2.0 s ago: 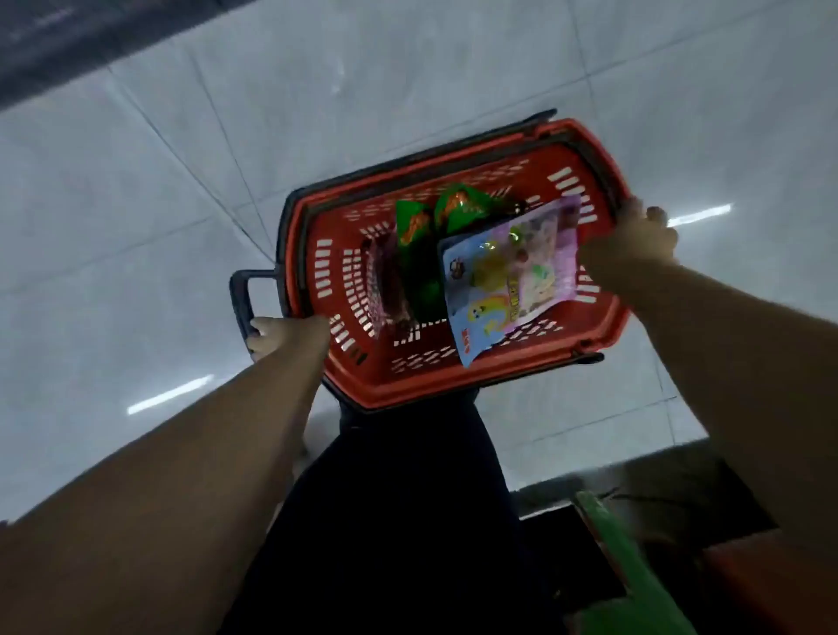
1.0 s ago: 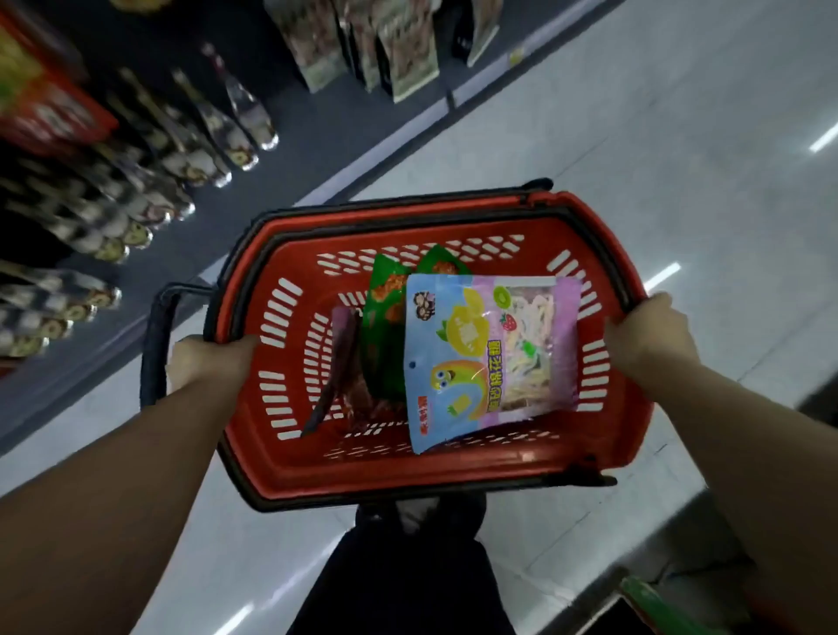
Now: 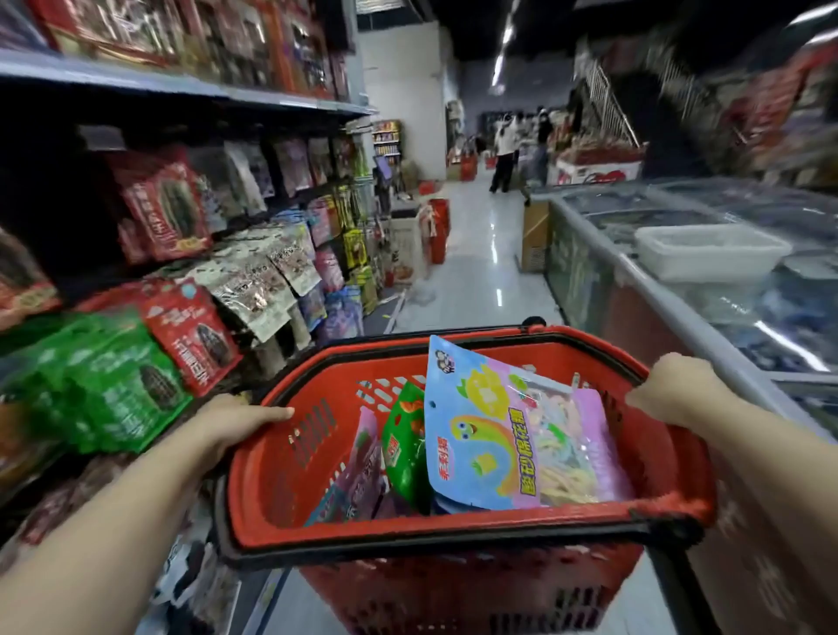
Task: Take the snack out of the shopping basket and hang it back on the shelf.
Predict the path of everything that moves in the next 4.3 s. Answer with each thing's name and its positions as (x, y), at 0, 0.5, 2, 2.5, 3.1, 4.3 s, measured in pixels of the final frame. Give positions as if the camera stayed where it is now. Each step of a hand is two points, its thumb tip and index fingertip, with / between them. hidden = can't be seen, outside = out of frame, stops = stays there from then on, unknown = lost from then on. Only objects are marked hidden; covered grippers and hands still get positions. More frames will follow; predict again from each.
red shopping basket: (465, 465) (465, 298) (444, 228) (432, 267) (432, 318) (431, 311)
blue and pink marshmallow bag: (521, 435) (492, 289) (448, 224) (435, 262) (435, 313) (424, 307)
green fish skin snack bag: hidden hidden hidden (416, 264) (418, 316) hidden
left hand: (300, 413)/(274, 422) (378, 278)/(364, 290) (415, 239)/(416, 244) (419, 279)/(420, 286) (427, 334)/(427, 339) (430, 311)/(430, 316)
right hand: (629, 396)/(652, 397) (553, 275)/(563, 272) (450, 216)/(457, 211) (433, 254)/(438, 254) (431, 303)/(432, 301) (421, 301)/(418, 302)

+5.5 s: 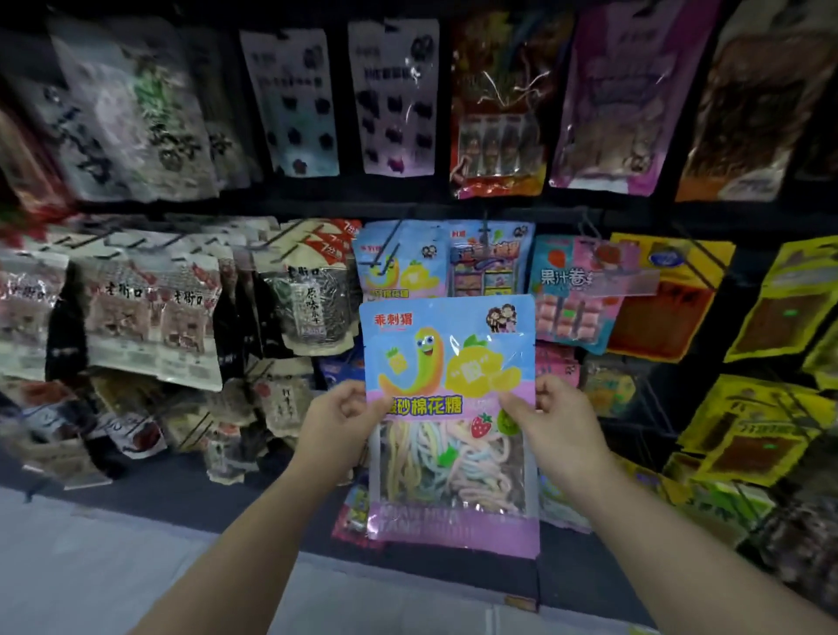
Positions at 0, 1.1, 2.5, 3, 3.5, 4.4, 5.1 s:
blue and pink marshmallow bag: (450, 422) (376, 339) hidden hidden hidden hidden hidden
blue and pink marshmallow bag: hidden hidden outside outside outside outside (413, 570)
blue blind-box candy bag: hidden hidden outside outside (393, 605) (417, 625) (417, 625)
green fish skin snack bag: hidden hidden hidden outside (427, 602) stops
left hand: (389, 397)/(385, 403) (346, 328)/(346, 333) outside outside (354, 585)/(362, 545) outside (378, 553)/(383, 556)
right hand: (500, 392)/(512, 405) (415, 329)/(422, 335) outside outside (456, 588)/(419, 558) outside/(458, 622) (436, 554)/(436, 550)

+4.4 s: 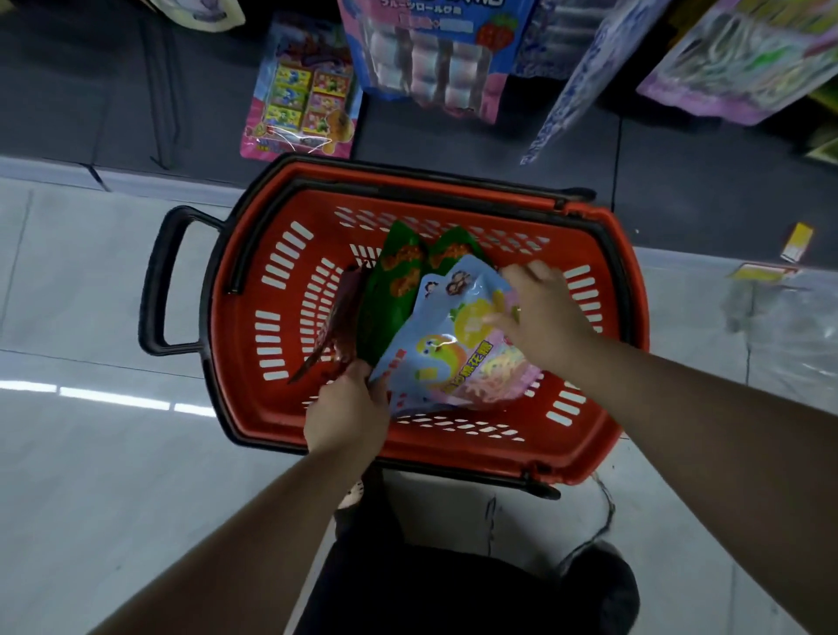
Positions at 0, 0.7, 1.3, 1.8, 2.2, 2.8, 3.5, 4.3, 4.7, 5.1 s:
blue and pink marshmallow bag: (458, 343) (410, 140) hidden hidden hidden hidden hidden hidden hidden hidden
blue blind-box candy bag: (429, 288) (429, 288) (429, 288) (429, 288) (429, 288) (429, 288) (429, 288) (429, 288) (459, 348) (447, 304)
left hand: (383, 366)/(379, 377) (213, 53)/(271, 94) unknown
right hand: (486, 314)/(496, 279) (527, 60)/(520, 52) unknown

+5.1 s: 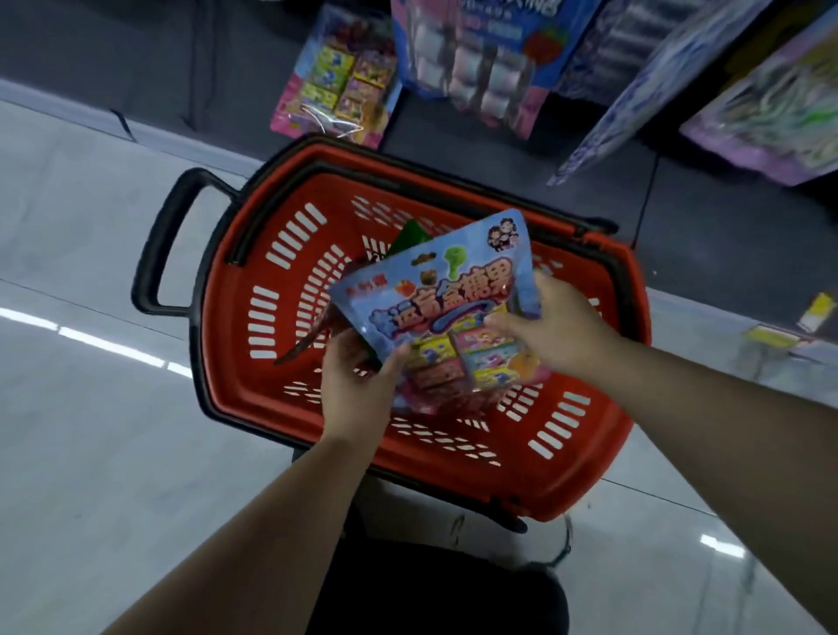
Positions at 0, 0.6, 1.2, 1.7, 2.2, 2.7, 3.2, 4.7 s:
blue blind-box candy bag: (445, 314) outside hidden hidden hidden hidden hidden hidden
blue blind-box candy bag: hidden (516, 395) (516, 395) (516, 395) (516, 395) (516, 395) (516, 395) (458, 305)
left hand: (405, 343)/(377, 330) outside unknown
right hand: (482, 315)/(487, 285) outside unknown

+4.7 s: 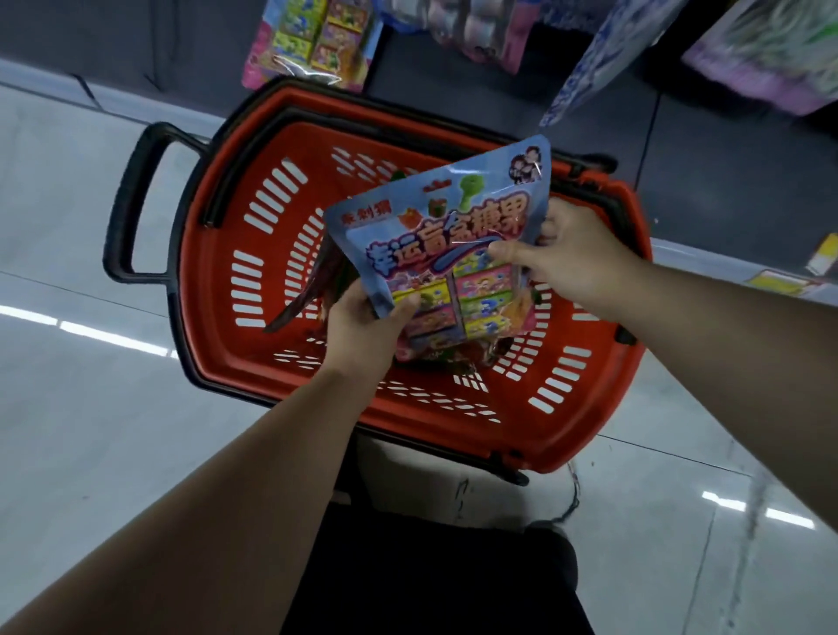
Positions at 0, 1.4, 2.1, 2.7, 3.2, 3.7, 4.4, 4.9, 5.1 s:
green fish skin snack bag: hidden hidden hidden hidden hidden hidden (437, 310) (460, 271) (475, 278)

